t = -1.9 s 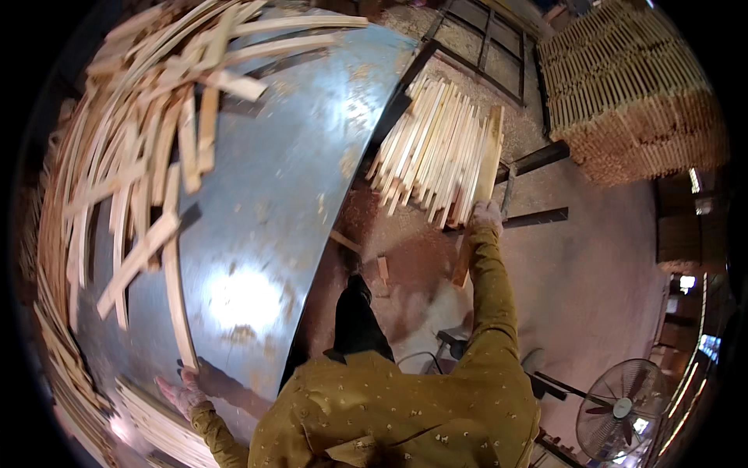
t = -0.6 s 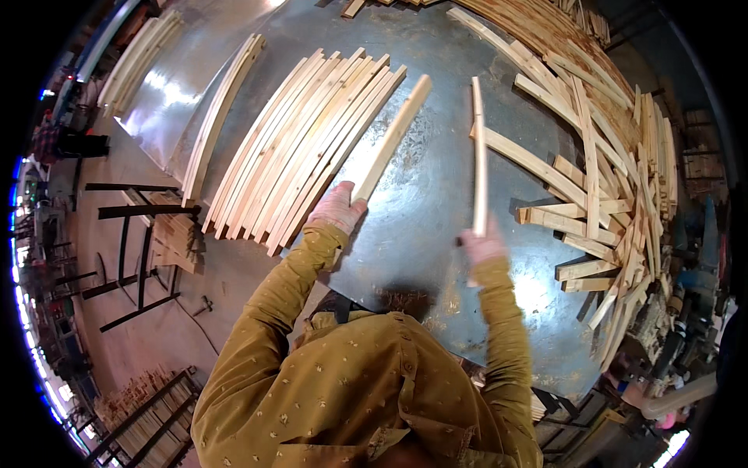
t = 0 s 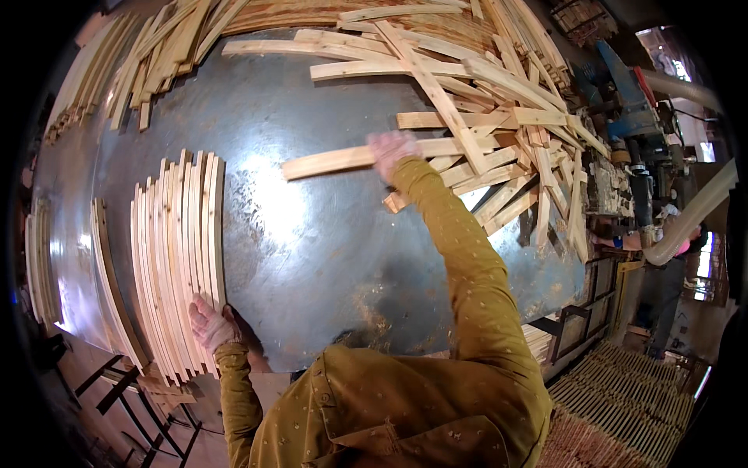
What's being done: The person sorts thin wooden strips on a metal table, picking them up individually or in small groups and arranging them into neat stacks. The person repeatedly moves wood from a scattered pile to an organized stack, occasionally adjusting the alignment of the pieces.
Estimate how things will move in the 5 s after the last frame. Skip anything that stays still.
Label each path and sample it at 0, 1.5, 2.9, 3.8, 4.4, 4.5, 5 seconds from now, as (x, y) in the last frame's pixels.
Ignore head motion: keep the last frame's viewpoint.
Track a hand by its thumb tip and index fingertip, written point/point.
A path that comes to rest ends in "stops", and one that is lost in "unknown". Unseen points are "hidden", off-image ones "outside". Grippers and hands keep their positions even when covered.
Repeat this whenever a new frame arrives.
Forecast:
small bundle of curved strips: (110, 284) (111, 268) (108, 298) (98, 273) (105, 288) stops
bunch of pale wooden strips: hidden hidden (84, 329) (209, 268) hidden hidden hidden
narrow wooden strip: hidden hidden hidden hidden (475, 188) (467, 188) (266, 238)
left hand: (225, 307)/(195, 292) (139, 332)/(124, 332) (149, 315)/(137, 307) (129, 319)/(99, 309) (250, 260)/(235, 234) (310, 253)/(292, 222) (282, 262)/(292, 261)
right hand: (376, 152)/(380, 142) (126, 316)/(143, 286) (47, 270)/(47, 266) (182, 261)/(192, 252) (462, 180)/(495, 184) (447, 181)/(475, 178) (436, 191)/(428, 160)

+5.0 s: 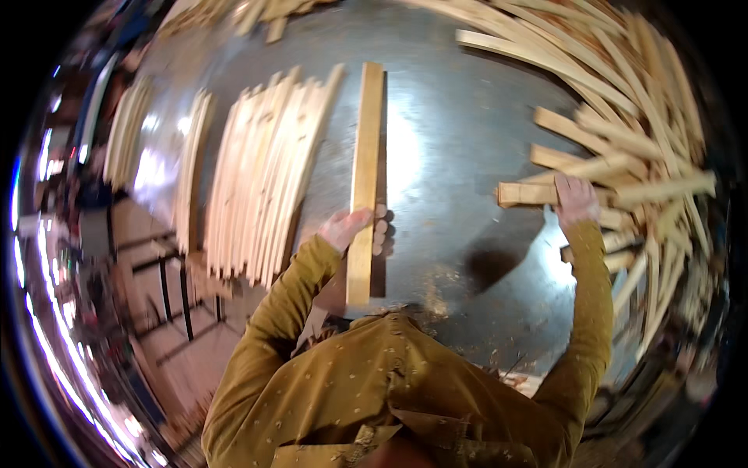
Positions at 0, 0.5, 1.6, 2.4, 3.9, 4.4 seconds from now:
narrow wooden strip: (366, 181) (312, 156) hidden hidden hidden hidden
tan wooden strip: (567, 195) (467, 145) hidden hidden hidden hidden
flat wooden strip: hidden hidden (424, 163) (398, 169) hidden hidden
knotty wooden strip: hidden hidden (568, 79) (472, 118) hidden hidden
pair of wooden strips: hidden hidden hidden hidden (461, 120) (414, 203)
left hand: (371, 210)/(383, 213) (329, 218)/(299, 188) (416, 187)/(430, 189) (390, 193)/(409, 182) (396, 241)/(427, 215) (337, 263)/(314, 228)
right hand: (551, 208)/(554, 172) (485, 92)/(476, 81) (487, 122)/(510, 88) (415, 109)/(420, 109) (482, 139)/(470, 146) (402, 219)/(426, 199)

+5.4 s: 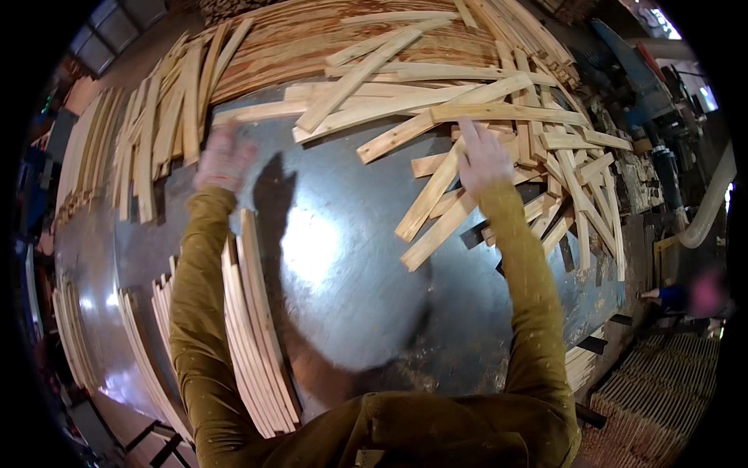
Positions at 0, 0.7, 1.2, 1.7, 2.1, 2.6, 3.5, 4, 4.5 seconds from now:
small bundle of curved strips: (147, 365) (147, 365) (147, 365) (147, 365) (147, 365) (147, 365) (139, 342) (127, 342) (125, 354)
long wooden strip: (444, 113) (459, 137) (376, 302) (303, 336) (140, 356) (147, 360) hidden hidden hidden
yellowish wooden strip: (435, 187) (435, 187) (435, 187) (398, 244) hidden hidden hidden hidden hidden
left hand: (263, 141)/(246, 120) (358, 185)/(360, 154) (375, 315)/(368, 291) (337, 314)/(316, 303) (173, 340)/(163, 327) (167, 341)/(158, 332) (163, 372)/(137, 360) (141, 359)/(121, 352) (177, 343)/(161, 321)
right hand: (468, 161)/(469, 131) (453, 221)/(450, 177) (390, 251)/(426, 214) (378, 305)/(386, 280) (218, 396)/(204, 355) (167, 378)/(171, 353) (195, 391)/(189, 375) (206, 394)/(203, 377) (285, 304)/(301, 291)

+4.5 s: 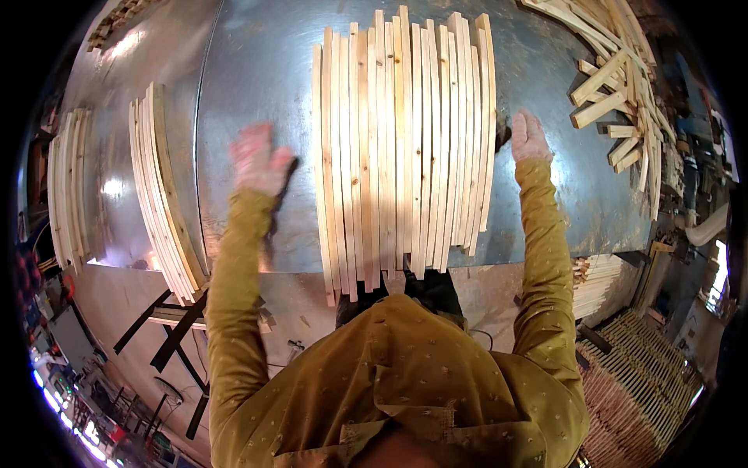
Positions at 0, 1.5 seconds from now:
left hand: (284, 153)/(258, 124) (482, 32)/(471, 22)
right hand: (502, 106)/(509, 102) (468, 171)/(478, 155)

